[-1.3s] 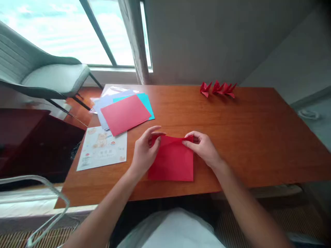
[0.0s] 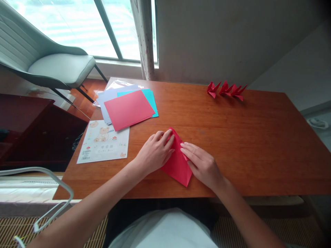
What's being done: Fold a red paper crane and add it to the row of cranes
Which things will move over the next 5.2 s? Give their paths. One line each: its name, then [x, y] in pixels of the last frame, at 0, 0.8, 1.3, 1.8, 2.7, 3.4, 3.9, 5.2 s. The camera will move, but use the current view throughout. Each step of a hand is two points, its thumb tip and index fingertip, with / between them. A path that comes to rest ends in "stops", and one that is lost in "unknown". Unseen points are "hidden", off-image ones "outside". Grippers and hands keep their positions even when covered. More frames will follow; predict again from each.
right hand: [189, 158]/[179, 150] [186, 158]/[178, 155] [185, 160]/[177, 158] [184, 160]/[176, 158] stops

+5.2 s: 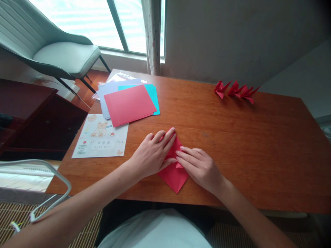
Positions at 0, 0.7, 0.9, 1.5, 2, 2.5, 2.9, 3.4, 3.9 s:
left hand: [176, 159]/[177, 135] [177, 159]/[177, 136] [177, 159]/[177, 136] [177, 158]/[177, 136] [173, 157]/[175, 135] [171, 164]/[176, 147] stops
right hand: [182, 164]/[176, 161] [182, 165]/[175, 161] [182, 165]/[175, 161] [182, 164]/[176, 160] [182, 165]/[175, 161] [183, 164]/[177, 161] [192, 151]/[184, 147] [180, 143]/[184, 142] [170, 122]/[175, 124]

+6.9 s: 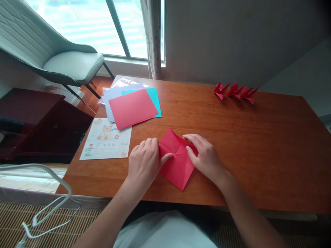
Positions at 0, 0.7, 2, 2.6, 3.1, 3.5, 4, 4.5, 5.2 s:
creased red origami paper square: [176, 158] [178, 150] [174, 151] [177, 152] [180, 155] stops
left hand: [170, 153]/[156, 150] [165, 138]/[163, 136] [167, 135]/[160, 124] [172, 141]/[173, 128] [173, 152]/[178, 134] [168, 155]/[179, 141] [171, 153]/[180, 141] [172, 155]/[180, 144] [171, 156]/[179, 145]
right hand: [189, 147]/[182, 137] [199, 142]/[194, 131] [178, 146]/[174, 136] [180, 144]/[176, 134] [182, 142]/[176, 134] [184, 139]/[177, 127] [183, 138]/[177, 127] stops

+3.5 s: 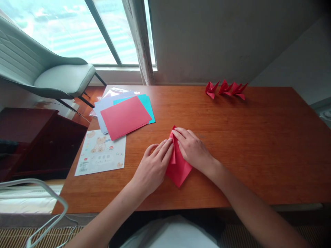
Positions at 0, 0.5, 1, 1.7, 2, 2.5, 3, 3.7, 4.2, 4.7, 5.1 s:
right hand: [180, 142]/[172, 131] [178, 142]/[172, 131] [178, 143]/[172, 132] [177, 143]/[171, 131] [176, 140]/[172, 128] [176, 139]/[172, 128] [176, 139]/[173, 128] [176, 137]/[172, 128] [176, 127]/[173, 125] [170, 137]/[173, 121] [168, 141]/[170, 119]

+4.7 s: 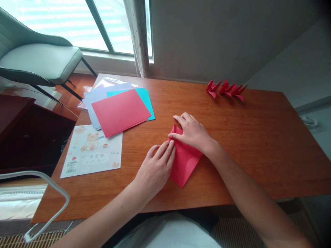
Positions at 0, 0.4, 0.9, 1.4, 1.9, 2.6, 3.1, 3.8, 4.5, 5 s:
right hand: [170, 135]/[173, 119] [168, 139]/[170, 117] [173, 118]/[173, 112] [169, 139]/[164, 119] [168, 141]/[155, 123] [173, 123]/[171, 115] [171, 136]/[160, 119] [168, 141]/[159, 122] [176, 121]/[169, 108] [178, 126]/[172, 128]

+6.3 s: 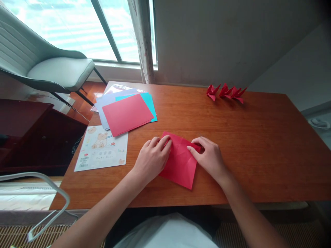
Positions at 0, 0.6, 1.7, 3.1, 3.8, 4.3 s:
creased red origami paper square: [179, 160] [173, 163] [172, 163] [175, 165] stops
left hand: [166, 150]/[171, 142] [168, 151]/[166, 137] [167, 151]/[166, 139] [174, 161]/[171, 140] stops
right hand: [190, 146]/[191, 147] [186, 160]/[175, 155] [184, 163]/[176, 160] stops

